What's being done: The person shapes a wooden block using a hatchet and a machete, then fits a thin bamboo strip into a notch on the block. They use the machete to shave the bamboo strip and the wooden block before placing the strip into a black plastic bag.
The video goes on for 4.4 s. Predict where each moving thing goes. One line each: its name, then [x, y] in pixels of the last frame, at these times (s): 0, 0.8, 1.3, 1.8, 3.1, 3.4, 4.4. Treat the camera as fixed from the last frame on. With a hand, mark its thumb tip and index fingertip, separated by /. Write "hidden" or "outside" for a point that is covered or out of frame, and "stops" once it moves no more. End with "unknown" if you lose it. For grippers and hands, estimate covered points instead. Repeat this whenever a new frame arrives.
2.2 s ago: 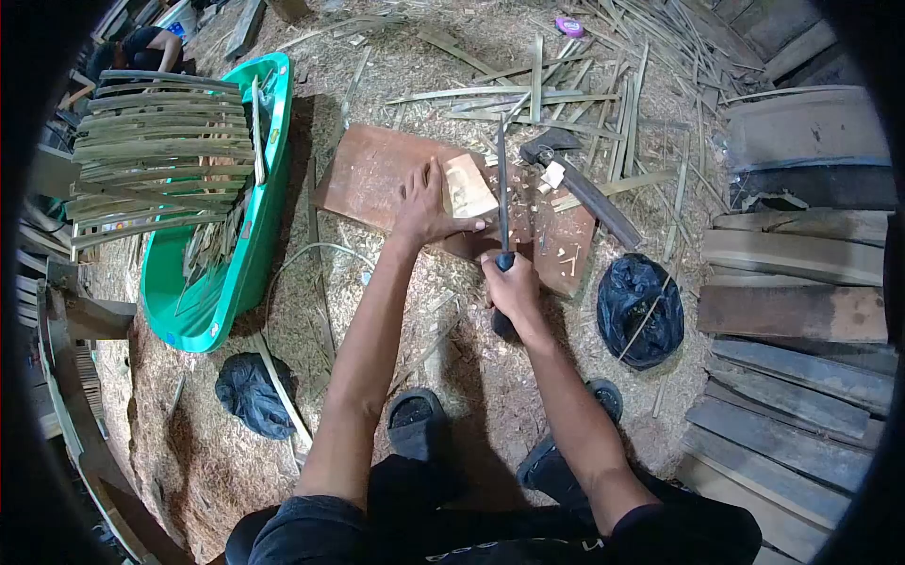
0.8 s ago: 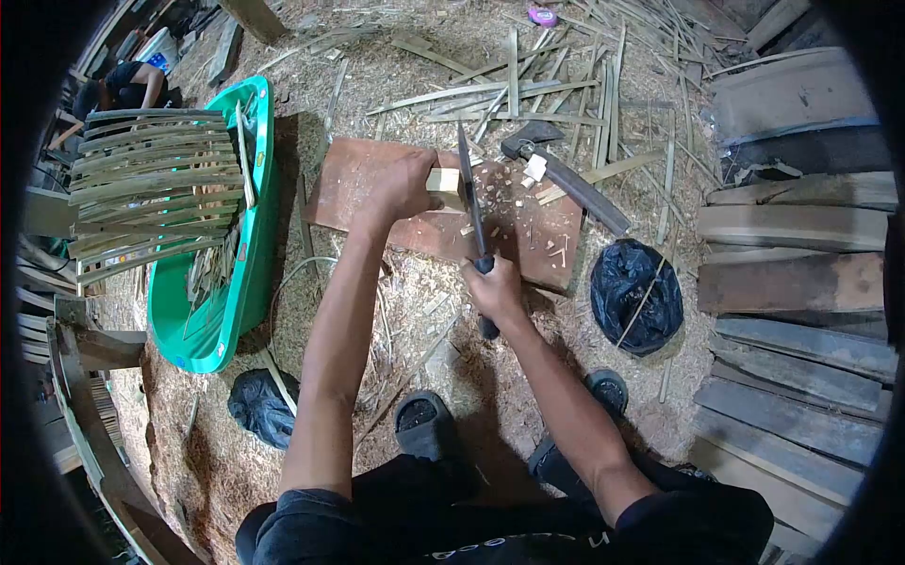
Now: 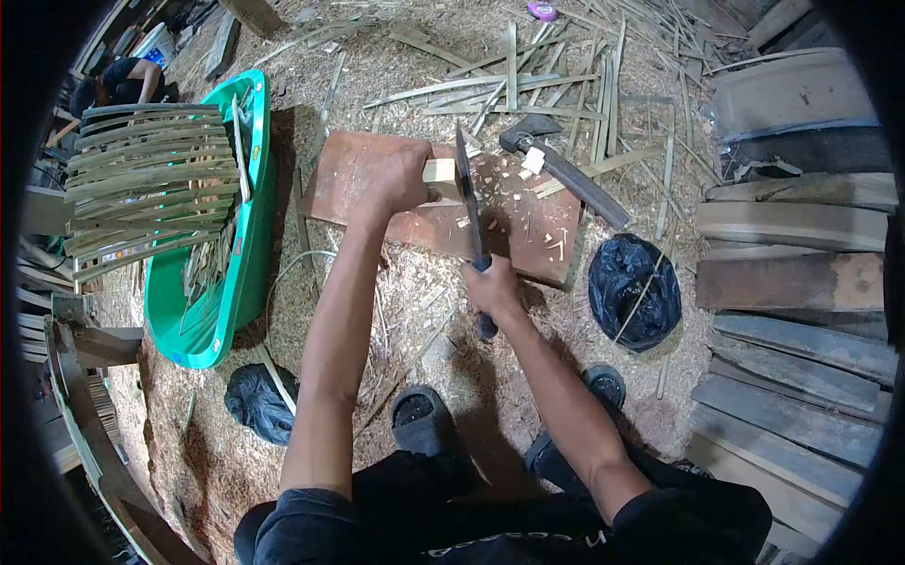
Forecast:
pale wooden block: [440, 179] [429, 178] [440, 179] [472, 172] [443, 185] stops
machete with dark handle: [472, 219] [483, 224] [513, 236] [513, 236] [505, 154] [480, 203] [481, 222]
left hand: [435, 198]/[426, 165] [427, 194]/[417, 159] [397, 169]/[422, 162] [439, 168]/[447, 156] [448, 193]/[425, 159] stops
right hand: [466, 263]/[473, 273] [471, 264]/[483, 276] [490, 172]/[500, 164] [513, 172]/[521, 151] [485, 221]/[500, 219] [476, 249]/[493, 239] [483, 262]/[494, 259]

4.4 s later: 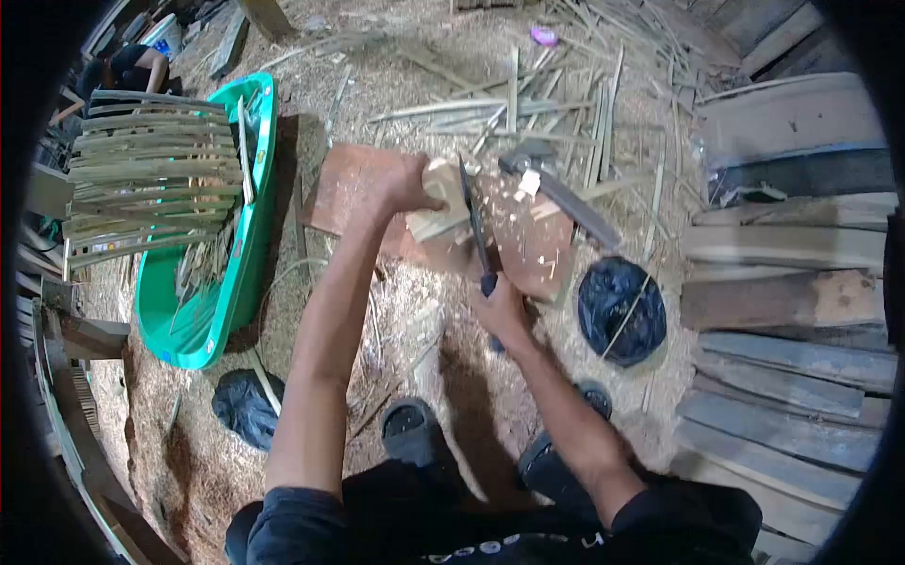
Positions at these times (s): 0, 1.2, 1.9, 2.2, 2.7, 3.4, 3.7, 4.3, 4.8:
machete with dark handle: [478, 240] [510, 170] [476, 222] [474, 245] [472, 249] [479, 224] [471, 235] [469, 223] [497, 195]
left hand: [444, 210]/[428, 169] [438, 203]/[420, 164] [436, 204]/[418, 163] [439, 207]/[423, 161] [433, 204]/[420, 156] [448, 239]/[424, 174] [451, 238]/[424, 173] [452, 238]/[428, 173] [428, 209]/[432, 195]
right hand: [478, 279]/[489, 276] [483, 248]/[495, 239] [475, 271]/[485, 266] [474, 293]/[485, 287] [467, 293]/[482, 283] [475, 275]/[485, 270] [466, 271]/[480, 266] [465, 279]/[482, 271] [482, 261]/[492, 256]

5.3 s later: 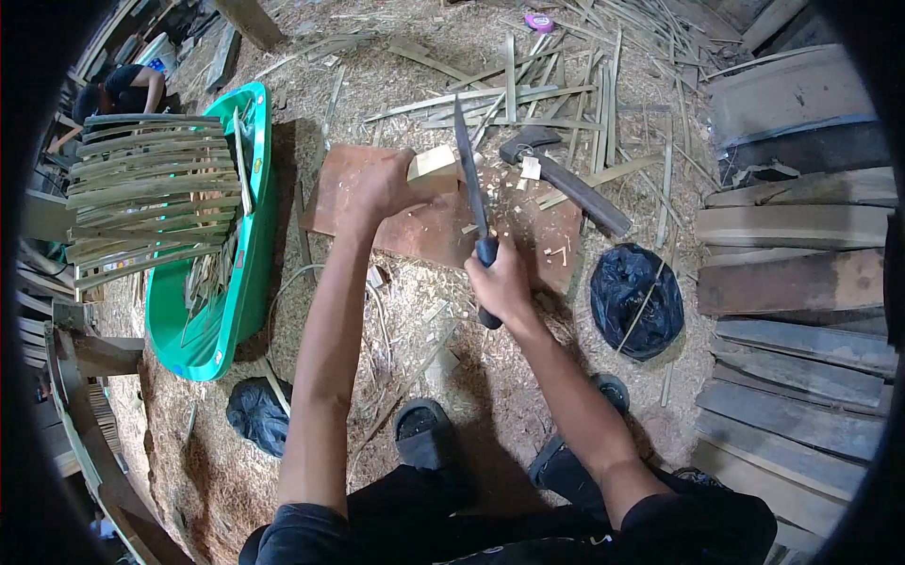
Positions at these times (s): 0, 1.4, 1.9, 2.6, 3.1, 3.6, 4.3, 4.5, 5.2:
machete with dark handle: [475, 198] [499, 213] [481, 215] [512, 157] [473, 222] [488, 206] [515, 174] [482, 248] [490, 234]
left hand: [433, 190]/[415, 160] [430, 196]/[406, 125] [430, 195]/[423, 168] [430, 194]/[427, 163] [431, 192]/[423, 161] stops
right hand: [469, 259]/[481, 258] [489, 251]/[501, 265] [473, 271]/[488, 267] [478, 227]/[494, 229] [472, 263]/[481, 264] [474, 255]/[486, 258] [489, 252]/[498, 256] [481, 293]/[493, 292] [481, 286]/[493, 290]

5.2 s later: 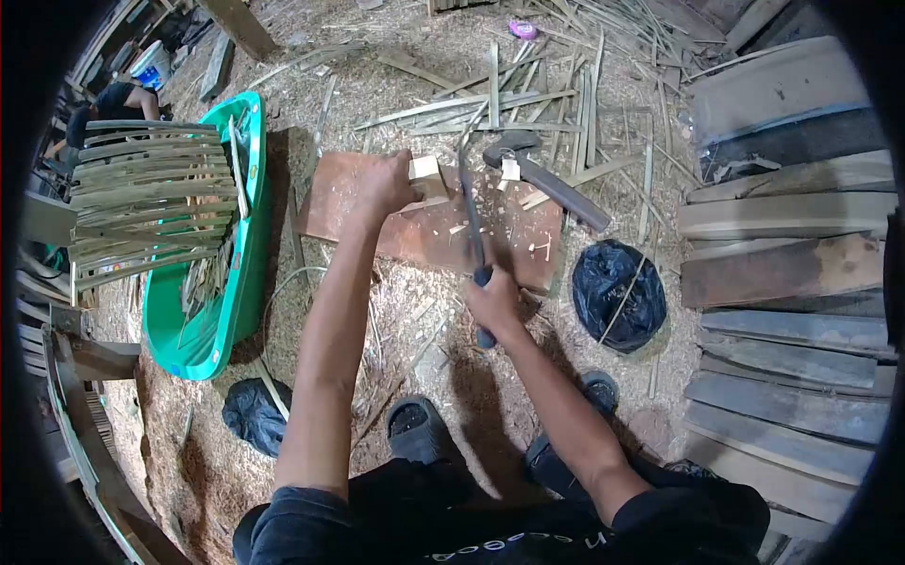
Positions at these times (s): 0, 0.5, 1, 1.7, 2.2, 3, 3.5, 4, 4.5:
pale wooden block: [426, 178] [447, 189] [498, 207] [495, 193] [493, 201] [468, 224] [464, 220] [464, 214] [473, 210]
machete with dark handle: [474, 233] [530, 159] [600, 170] [611, 145] [610, 177] stops
thin bamboo strip: hidden hidden hidden [599, 104] [576, 72] [488, 145] [501, 149] [523, 131] [508, 127]
left hand: [417, 194]/[406, 166] [437, 172]/[421, 168] [507, 172]/[501, 161] [539, 151]/[535, 135] [505, 233]/[482, 168] [455, 233]/[435, 205] [472, 252]/[464, 213] [453, 214]/[452, 196] [484, 229]/[474, 193]
right hand: [466, 283]/[478, 287] [525, 203]/[538, 207] [599, 193]/[610, 196] [587, 158]/[592, 161] [571, 140]/[573, 136] [491, 215]/[490, 210] [493, 217]/[493, 211] [494, 191]/[496, 191] [491, 187]/[495, 188]

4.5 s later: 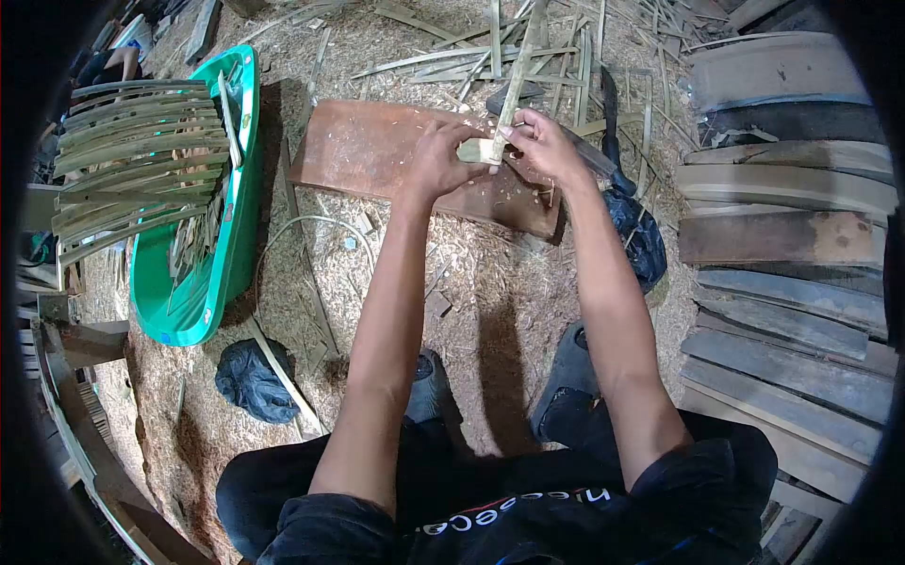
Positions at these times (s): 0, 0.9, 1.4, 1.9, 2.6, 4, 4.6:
pale wooden block: [481, 151] [482, 148] [481, 147] [430, 140] [425, 156] [425, 156] [432, 148]
thin bamboo strip: [520, 71] [518, 68] [512, 68] [469, 78] [485, 123] [485, 123] [479, 112]
left hand: [492, 170]/[482, 134] [496, 170]/[480, 130] [494, 169]/[479, 131] [450, 162]/[440, 133] [591, 223]/[599, 200] [485, 176]/[484, 158] [443, 182]/[432, 144]
right hand: [501, 129]/[503, 130] [500, 132]/[504, 132] [497, 130]/[499, 127] [495, 157]/[492, 156] [624, 192]/[626, 190] [537, 163]/[531, 161] [496, 164]/[492, 174]

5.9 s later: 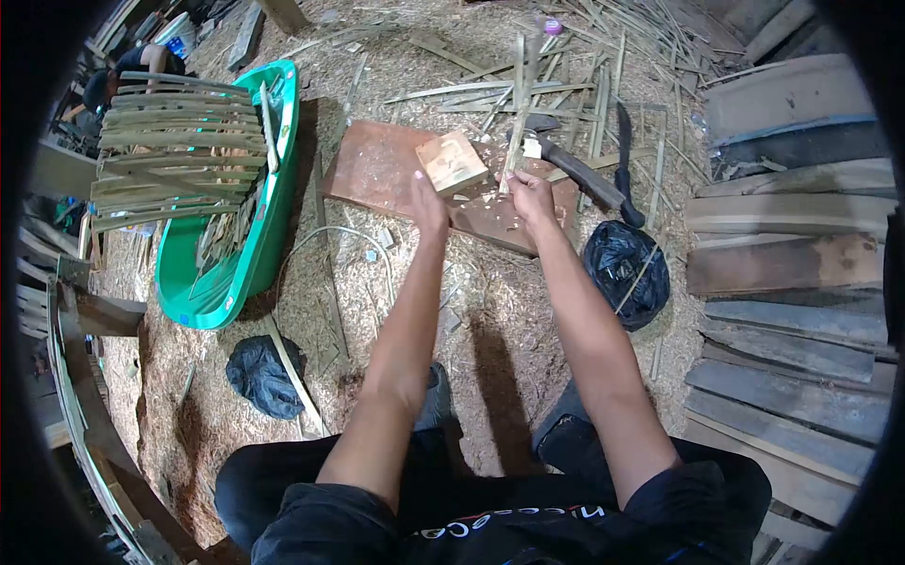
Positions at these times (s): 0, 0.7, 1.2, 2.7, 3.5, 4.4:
pale wooden block: [451, 162] [473, 166] [483, 180] [493, 173] stops
thin bamboo strip: [522, 113] [507, 89] [549, 103] [509, 99] stops
left hand: [417, 172]/[425, 168] [474, 201]/[456, 162] [470, 192]/[465, 160] [500, 182]/[502, 151] [504, 186]/[502, 157] [505, 189]/[502, 160]
right hand: [505, 174]/[499, 175] [509, 162]/[511, 159] [520, 157]/[513, 157] [507, 163]/[504, 163] [516, 163]/[510, 158] [512, 170]/[514, 163]

